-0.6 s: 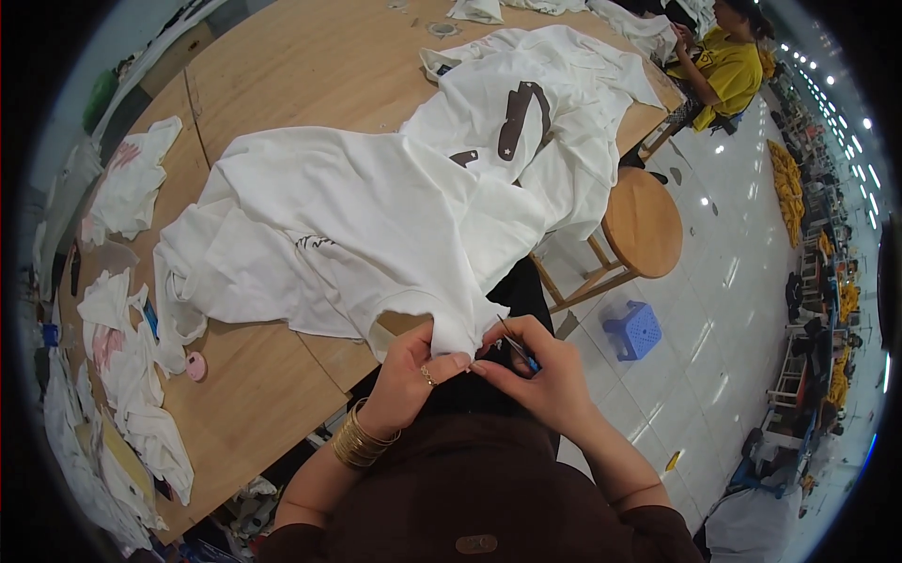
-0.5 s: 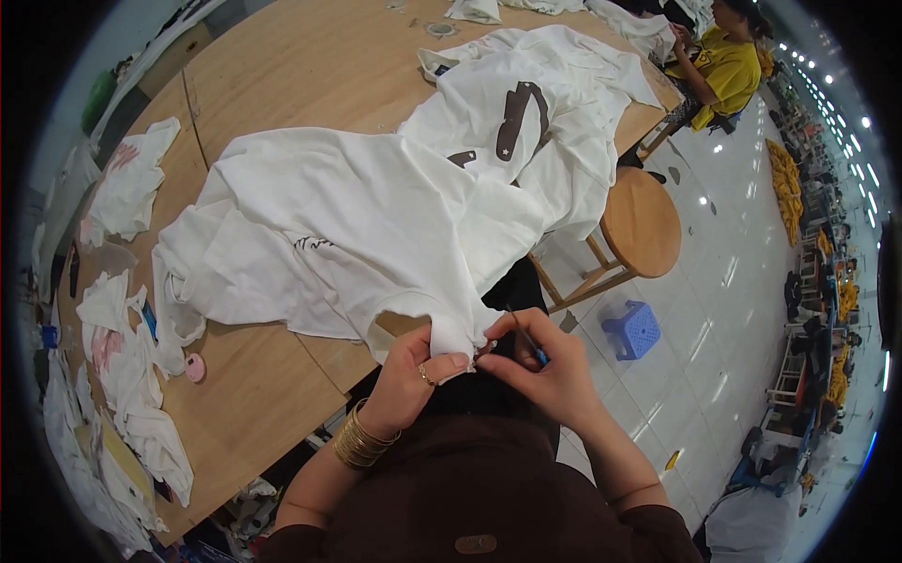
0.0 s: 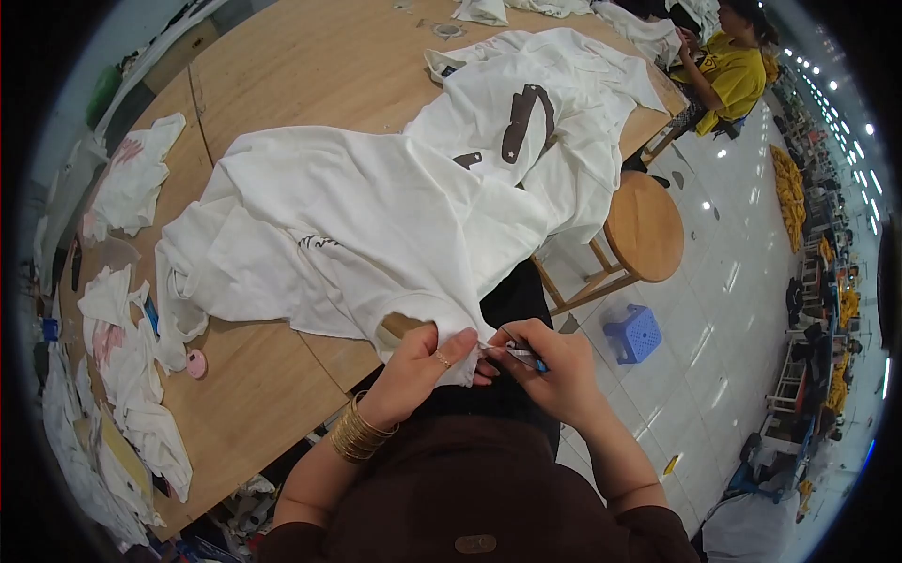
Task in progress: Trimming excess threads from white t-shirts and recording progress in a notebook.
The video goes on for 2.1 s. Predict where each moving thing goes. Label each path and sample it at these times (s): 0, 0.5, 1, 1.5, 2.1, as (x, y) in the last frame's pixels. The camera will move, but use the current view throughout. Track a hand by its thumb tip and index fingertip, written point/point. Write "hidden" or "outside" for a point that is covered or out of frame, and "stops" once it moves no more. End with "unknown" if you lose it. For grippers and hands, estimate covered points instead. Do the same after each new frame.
blue-handled thread snips: (527, 356) (530, 331) (490, 360) (486, 357) (484, 351)
left hand: (467, 332)/(483, 339) (448, 329)/(474, 320) (450, 345)/(468, 321) (451, 347)/(464, 330) (453, 352)/(462, 343)
right hand: (502, 346)/(508, 332) (497, 343)/(505, 325) (498, 360)/(489, 366) (491, 358)/(478, 346) (488, 354)/(478, 339)

